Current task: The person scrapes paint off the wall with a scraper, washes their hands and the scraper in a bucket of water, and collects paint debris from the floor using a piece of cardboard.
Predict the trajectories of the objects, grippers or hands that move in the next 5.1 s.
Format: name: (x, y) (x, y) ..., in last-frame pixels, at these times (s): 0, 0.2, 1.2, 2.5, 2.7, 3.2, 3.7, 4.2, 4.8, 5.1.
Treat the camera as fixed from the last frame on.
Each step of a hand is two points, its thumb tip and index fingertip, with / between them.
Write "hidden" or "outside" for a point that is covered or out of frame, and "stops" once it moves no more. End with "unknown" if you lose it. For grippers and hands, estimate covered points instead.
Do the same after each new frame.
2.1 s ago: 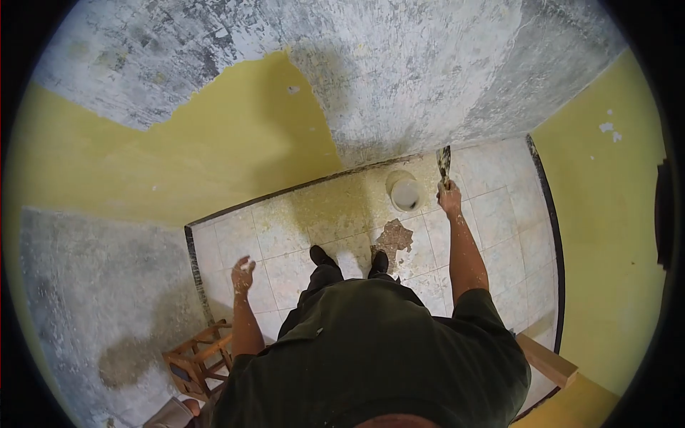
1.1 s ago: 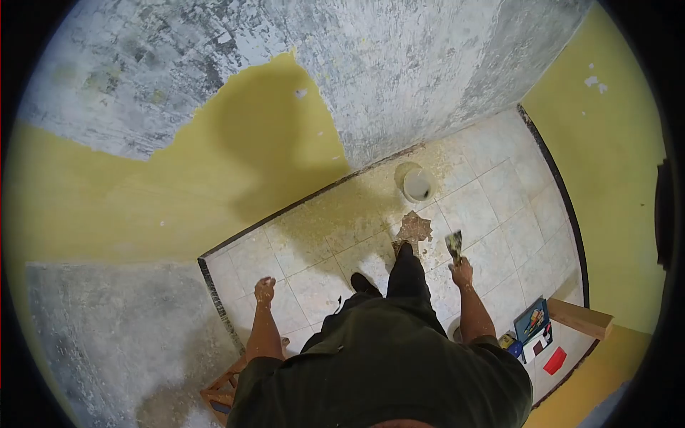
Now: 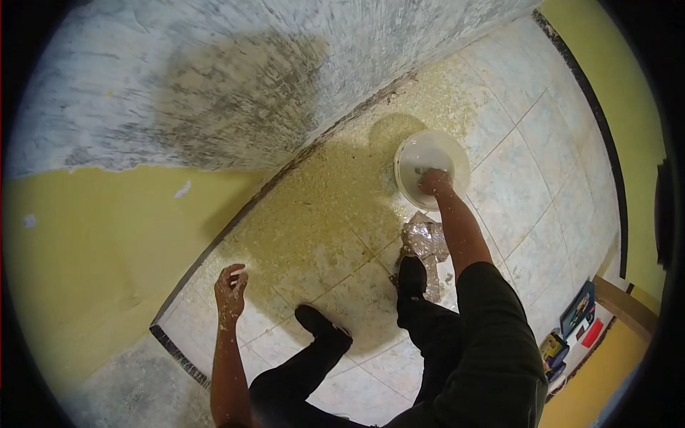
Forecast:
metal paint scraper: (422, 173) (407, 171) (230, 152) (283, 167) (289, 170) (284, 166) (282, 169) (287, 173) stops
left hand: (246, 274)/(242, 267) (272, 231)/(268, 222) (218, 201)/(212, 208) (168, 219)/(166, 223) (166, 217)/(165, 216) (169, 216)/(166, 227) (235, 202)/(191, 205) (260, 206)/(250, 182) (260, 209)/(249, 183) (260, 212)/(250, 184)
right hand: (422, 183)/(424, 179) (427, 175)/(430, 173) (235, 168)/(243, 165) (280, 174)/(287, 177) (286, 175)/(290, 182) (281, 176)/(288, 178) (279, 176)/(283, 180) (284, 178)/(289, 184) (287, 177)/(293, 180) (283, 174)/(289, 174)

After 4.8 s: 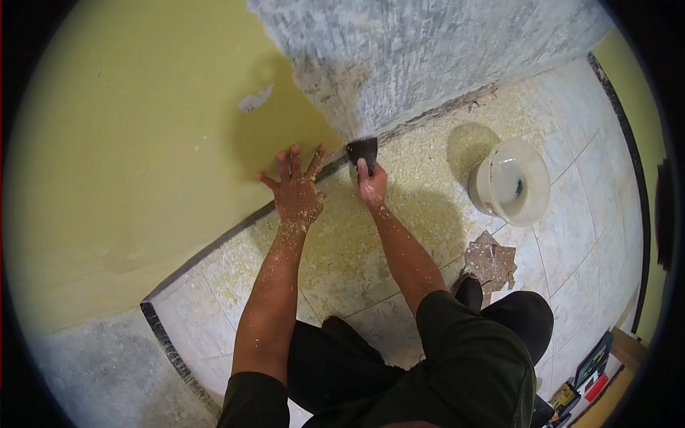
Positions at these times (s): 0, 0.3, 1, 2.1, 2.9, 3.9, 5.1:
metal paint scraper: (364, 155) (363, 151) (364, 154) (361, 154) (343, 128) (353, 138) (350, 131)
right hand: (358, 160)/(361, 167) (357, 154)/(359, 158) (356, 156)/(359, 160) (354, 156)/(357, 160) (337, 141)/(338, 140) (345, 146)/(351, 143) (343, 141)/(347, 141)

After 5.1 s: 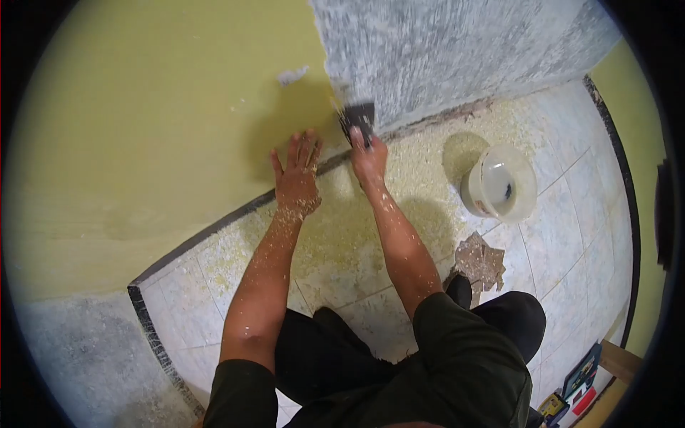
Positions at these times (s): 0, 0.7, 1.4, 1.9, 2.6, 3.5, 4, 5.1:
metal paint scraper: (359, 122) (364, 136) (353, 106) (360, 122) (358, 111) (368, 164) (361, 152) (358, 132)
left hand: (309, 186)/(319, 141) (309, 187)/(318, 141) (310, 187)/(320, 141) (308, 191)/(319, 142) (310, 195)/(320, 145) (329, 162)/(318, 119) (305, 162)/(301, 119) (311, 161)/(302, 119)
right hand: (353, 129)/(355, 132) (358, 136)/(360, 139) (343, 119)/(351, 128) (351, 125)/(355, 135) (353, 122)/(355, 126) (354, 172)/(386, 164) (353, 160)/(370, 142) (351, 143)/(362, 120)

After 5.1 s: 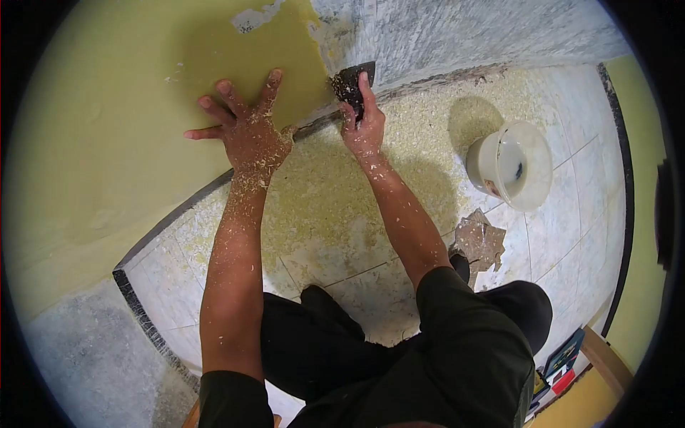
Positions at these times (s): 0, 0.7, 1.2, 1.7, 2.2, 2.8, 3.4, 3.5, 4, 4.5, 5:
metal paint scraper: (354, 91) (358, 101) (359, 113) (354, 114) (349, 96) (357, 111) (354, 111) (350, 97) (354, 102) (353, 105) (357, 109)
left hand: (293, 128)/(279, 76) (292, 126)/(280, 76) (288, 120)/(276, 69) (289, 126)/(278, 79) (289, 121)/(278, 75) (283, 115)/(274, 65) (290, 128)/(277, 79) (289, 123)/(276, 74) (292, 129)/(279, 84) (292, 119)/(279, 74) (292, 120)/(279, 74)
right hand: (345, 105)/(361, 76) (353, 118)/(368, 91) (355, 124)/(370, 100) (349, 130)/(366, 107) (339, 111)/(353, 86) (350, 120)/(367, 97) (350, 126)/(364, 103) (344, 113)/(357, 89) (346, 119)/(363, 92) (347, 122)/(363, 96) (352, 123)/(369, 97)

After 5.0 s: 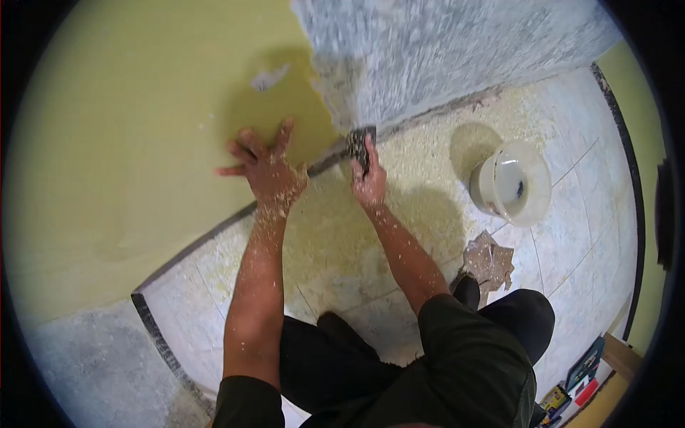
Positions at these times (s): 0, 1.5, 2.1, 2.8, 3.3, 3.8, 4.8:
metal paint scraper: (362, 147) (355, 140) (354, 138) (346, 121) (339, 118) (340, 117) (346, 120)
right hand: (358, 159)/(371, 135) (347, 159)/(360, 129) (349, 152)/(362, 119) (338, 133)/(355, 98) (330, 136)/(352, 98) (333, 132)/(354, 93) (338, 140)/(358, 104)

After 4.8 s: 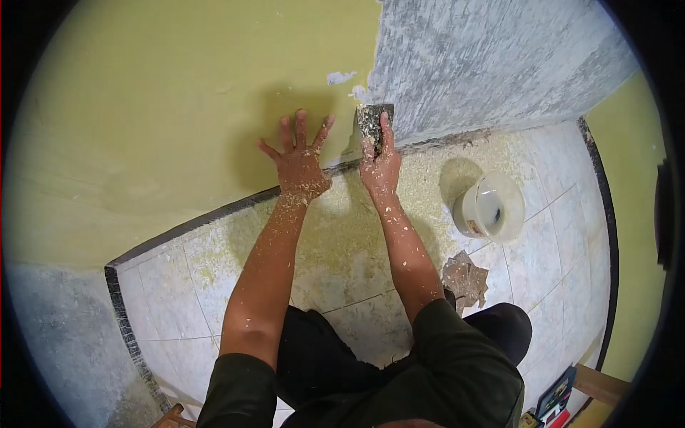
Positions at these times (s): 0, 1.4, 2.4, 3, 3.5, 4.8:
metal paint scraper: (375, 126) (376, 138) (372, 138) (418, 188) (420, 179) (431, 171)
left hand: (323, 170)/(332, 119) (325, 184)/(329, 122) (327, 179)/(329, 118) (352, 204)/(354, 151) (307, 217)/(304, 192) (331, 188)/(328, 156)
right hand: (365, 140)/(385, 116) (369, 150)/(388, 127) (364, 149)/(386, 124) (412, 199)/(419, 185) (405, 175)/(408, 175) (439, 185)/(434, 163)

